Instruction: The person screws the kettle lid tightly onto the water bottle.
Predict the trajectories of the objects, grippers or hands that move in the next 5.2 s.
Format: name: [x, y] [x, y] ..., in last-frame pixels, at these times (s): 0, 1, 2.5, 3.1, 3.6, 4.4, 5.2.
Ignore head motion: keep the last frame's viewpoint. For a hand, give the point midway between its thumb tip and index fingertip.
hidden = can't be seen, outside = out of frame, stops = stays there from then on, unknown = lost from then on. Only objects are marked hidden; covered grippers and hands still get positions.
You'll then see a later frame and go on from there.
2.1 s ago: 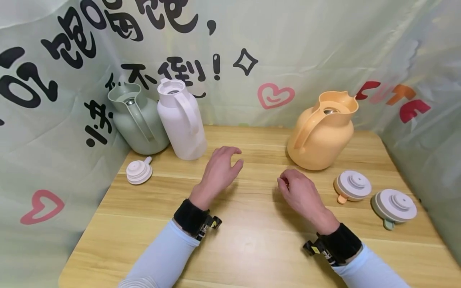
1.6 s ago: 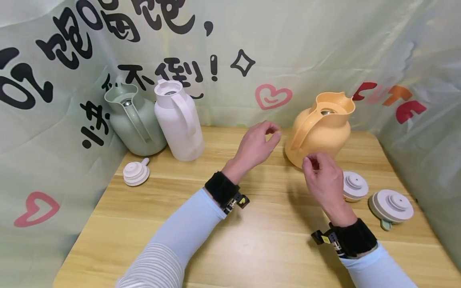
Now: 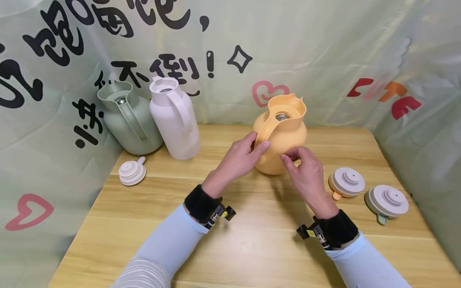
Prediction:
orange thermos jug: [280, 135] [244, 142] [243, 145] stops
orange and white lid: [346, 182] [346, 182] [325, 172] [314, 165] [307, 163] [303, 140] [256, 93]
left hand: [268, 145] [246, 156] [241, 160] [241, 160] [241, 160] [241, 160] [251, 163]
right hand: [291, 156] [275, 156] [337, 173] [320, 169] [316, 164] [316, 136] [266, 78]

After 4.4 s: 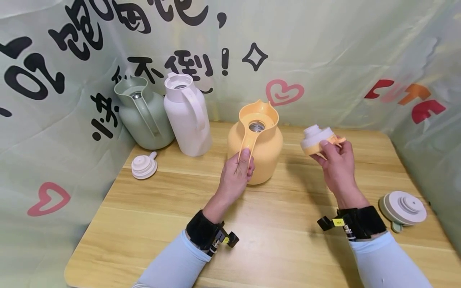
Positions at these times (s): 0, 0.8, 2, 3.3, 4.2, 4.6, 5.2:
orange and white lid: [318, 141] [275, 91] [253, 114] [255, 114] stops
left hand: [254, 159] [264, 163] stops
right hand: [331, 137] [283, 76] [255, 108] [260, 113] [263, 112] [268, 114] [264, 111]

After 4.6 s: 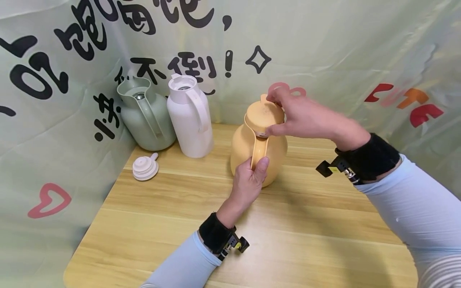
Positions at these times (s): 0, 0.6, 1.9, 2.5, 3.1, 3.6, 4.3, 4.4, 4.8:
right hand: [273, 115] [269, 113] [261, 113] [261, 110] [258, 111] [260, 111] [267, 117] stops

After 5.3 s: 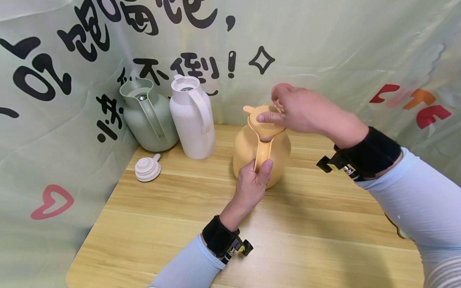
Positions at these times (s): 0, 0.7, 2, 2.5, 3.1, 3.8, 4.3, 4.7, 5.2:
right hand: [270, 113] [271, 120] [265, 115] [260, 117] [264, 117] [262, 122] [263, 122] [263, 118] [271, 122]

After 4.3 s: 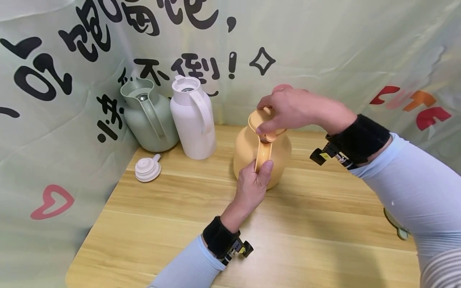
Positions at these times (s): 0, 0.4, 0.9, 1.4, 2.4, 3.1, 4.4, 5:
orange thermos jug: [262, 149] [262, 149] [263, 149] [263, 148] [263, 149] [264, 150] [276, 152] [295, 146]
orange and white lid: [265, 122] [266, 123] [267, 123] [267, 122] [268, 122] [268, 122] [282, 122] [307, 115]
left hand: [274, 170] [273, 170] [273, 171] [274, 169] [277, 172] [261, 180] [261, 206] unknown
right hand: [263, 122] [263, 119] [271, 123] [272, 123] [282, 126] [269, 165] [301, 154] [326, 146]

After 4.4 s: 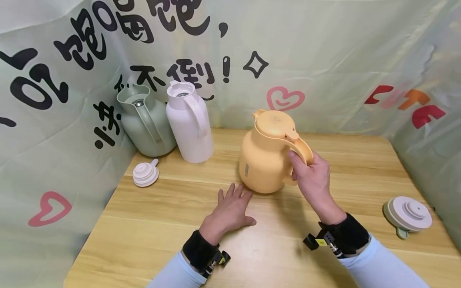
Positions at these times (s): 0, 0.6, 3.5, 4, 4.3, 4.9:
orange thermos jug: [270, 154] [289, 147] hidden [392, 130] stops
orange and white lid: [275, 124] [300, 117] hidden [425, 99] stops
right hand: [295, 155] [319, 147] unknown

